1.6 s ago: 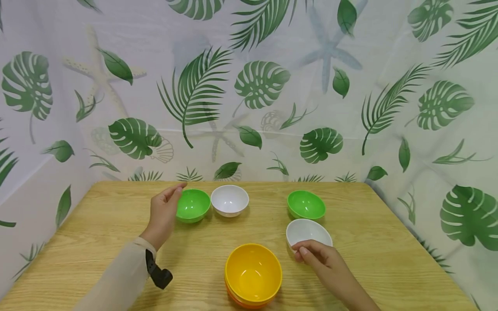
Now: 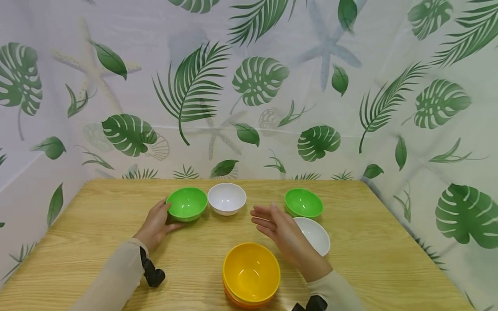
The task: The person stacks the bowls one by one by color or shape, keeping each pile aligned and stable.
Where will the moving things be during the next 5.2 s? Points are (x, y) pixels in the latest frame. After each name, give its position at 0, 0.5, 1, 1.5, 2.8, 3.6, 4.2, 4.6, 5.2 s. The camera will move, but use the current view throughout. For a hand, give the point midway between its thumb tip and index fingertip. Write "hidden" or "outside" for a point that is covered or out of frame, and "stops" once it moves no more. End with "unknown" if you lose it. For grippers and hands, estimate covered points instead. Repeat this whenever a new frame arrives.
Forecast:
green plastic bowl: (187, 204) (185, 204) (188, 202) (208, 203) (229, 207) (240, 208) (247, 215) (251, 220) (255, 236)
left hand: (184, 195) (181, 196) (186, 192) (204, 191) (225, 195) (230, 202) (238, 207) (242, 212) (246, 224)
right hand: (269, 200) (261, 197) (257, 199) (257, 200) (256, 205) (266, 205) (271, 212) (275, 216) (279, 229)

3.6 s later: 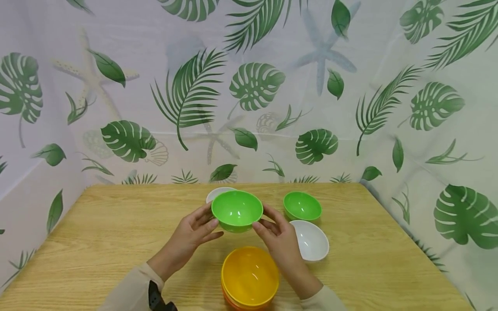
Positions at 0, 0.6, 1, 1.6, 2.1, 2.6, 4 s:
green plastic bowl: (237, 211) (245, 218) (248, 223) (252, 239) (252, 251) (251, 265) (249, 273)
left hand: (228, 205) (236, 210) (240, 216) (244, 227) (246, 239) (245, 251) (244, 258)
right hand: (264, 208) (269, 215) (273, 219) (277, 231) (277, 243) (275, 254) (273, 263)

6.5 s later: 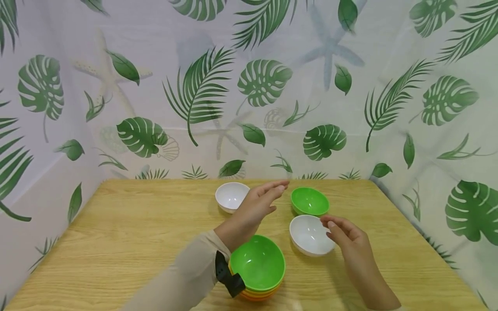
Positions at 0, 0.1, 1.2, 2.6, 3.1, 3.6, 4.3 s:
green plastic bowl: (310, 202) (310, 202) (310, 202) (310, 200) (307, 200) (309, 197) (313, 191)
left hand: (291, 181) (292, 180) (299, 189) (299, 196) (300, 196) (297, 194) (293, 193)
right hand: (327, 213) (331, 208) (336, 201) (324, 204) (322, 203) (324, 198) (329, 192)

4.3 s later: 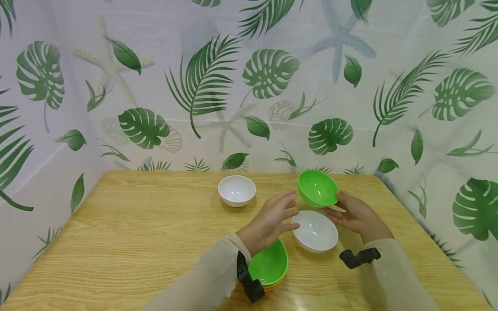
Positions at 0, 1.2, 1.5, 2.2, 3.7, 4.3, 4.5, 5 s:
green plastic bowl: (318, 188) (307, 196) (305, 198) (303, 198) (276, 222) (267, 236) (264, 241) (261, 253)
left hand: (298, 190) (291, 191) (289, 191) (288, 185) (267, 210) (262, 223) (259, 228) (256, 239)
right hand: (334, 188) (325, 192) (323, 194) (321, 199) (297, 219) (287, 232) (284, 236) (280, 246)

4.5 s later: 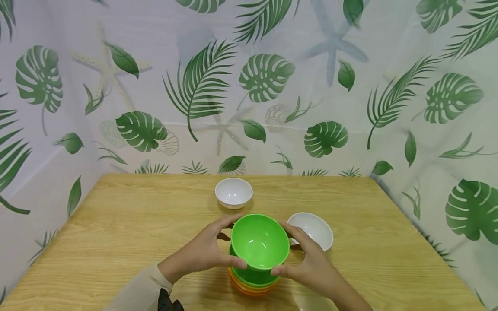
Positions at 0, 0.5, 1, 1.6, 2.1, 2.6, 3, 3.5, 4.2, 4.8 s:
green plastic bowl: (260, 242) (257, 253) stops
left hand: (255, 229) (252, 240) (252, 243) (252, 242) (253, 241) (252, 231) (240, 197) (225, 172) (227, 184) (230, 189)
right hand: (280, 237) (275, 247) (275, 249) (275, 248) (276, 248) (283, 236) (300, 214) (315, 202) stops

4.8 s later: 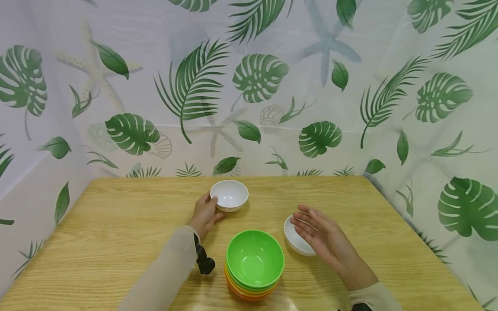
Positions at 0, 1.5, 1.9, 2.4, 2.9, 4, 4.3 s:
white plastic bowl: (230, 195) (258, 200) (261, 199) (265, 199) (265, 204) (264, 232) (259, 241)
left hand: (225, 191) (250, 191) (251, 189) (252, 190) (254, 197) (253, 217) (251, 226)
right hand: (308, 205) (294, 199) (285, 201) (287, 203) (287, 208) (287, 228) (282, 236)

